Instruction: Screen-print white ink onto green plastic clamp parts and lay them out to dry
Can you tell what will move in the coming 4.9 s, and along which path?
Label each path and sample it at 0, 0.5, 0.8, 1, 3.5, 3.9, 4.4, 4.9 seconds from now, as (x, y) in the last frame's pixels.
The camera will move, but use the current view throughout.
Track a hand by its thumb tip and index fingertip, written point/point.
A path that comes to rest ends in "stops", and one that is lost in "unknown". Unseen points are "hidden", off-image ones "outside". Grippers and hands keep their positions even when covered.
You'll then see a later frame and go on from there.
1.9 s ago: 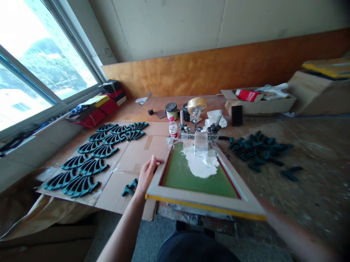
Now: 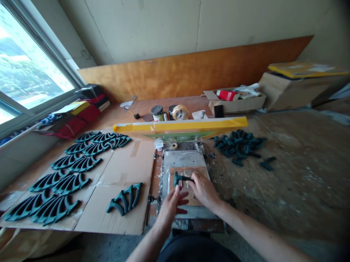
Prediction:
screen-printing frame with green mesh: (182, 132) (182, 132) (182, 132) (182, 132) (182, 182) (185, 181) stops
small ink squeegee: hidden hidden hidden hidden (184, 158) (191, 164) (187, 179) (184, 155)
nested bunch of green clamp parts: (126, 199) (126, 199) (125, 200) (124, 201) (112, 156) stops
green plastic clamp part: (182, 178) (109, 217) (110, 214) (111, 211) hidden hidden hidden hidden
left hand: (176, 182)/(182, 187) (112, 216)/(120, 215) unknown

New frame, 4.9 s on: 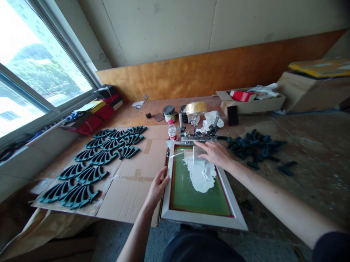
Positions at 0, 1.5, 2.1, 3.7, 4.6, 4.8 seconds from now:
screen-printing frame with green mesh: (199, 180) (149, 158) (149, 158) (149, 158) (198, 173) (196, 179)
small ink squeegee: (200, 154) (195, 130) (195, 130) (195, 130) (195, 130) (199, 157)
pile of green clamp parts: (255, 146) (257, 143) (266, 141) (262, 179) (271, 176) (271, 176)
left hand: (168, 174)/(167, 169) (211, 164)/(206, 159) (251, 143)/(240, 138) (168, 189)/(169, 188) (163, 169)/(167, 169) (172, 184)/(167, 174)
right hand: (201, 153)/(197, 141) (268, 138)/(271, 136) (250, 134)/(250, 135) (265, 172)/(257, 168) unknown

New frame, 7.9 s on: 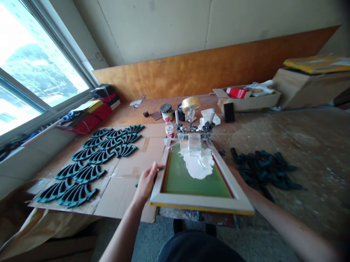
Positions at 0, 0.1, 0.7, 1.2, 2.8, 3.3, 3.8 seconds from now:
screen-printing frame with green mesh: (196, 172) (193, 177) (193, 176) (193, 176) (191, 124) (196, 124) (194, 174)
small ink squeegee: (194, 143) (194, 143) (202, 179) (195, 154) hidden hidden (196, 145)
green plastic clamp part: hidden hidden hidden hidden (236, 171) (200, 174) hidden
left hand: (158, 164)/(164, 166) (167, 180)/(164, 171) (167, 181)/(165, 173) (167, 178)/(163, 170) unknown
right hand: (216, 168)/(211, 165) (214, 155)/(211, 148) (206, 180)/(204, 184) (196, 160)/(190, 151) (232, 177)/(228, 164) (204, 173)/(203, 172) (218, 171)/(214, 167)

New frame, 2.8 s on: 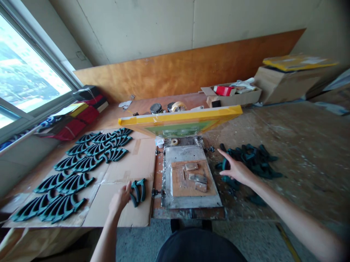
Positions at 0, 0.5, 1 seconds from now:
screen-printing frame with green mesh: (180, 124) (185, 123) (186, 173)
green plastic clamp part: (225, 167) (191, 172) hidden
right hand: (221, 172)/(217, 160) (194, 172)/(194, 170) (208, 168)/(204, 165)

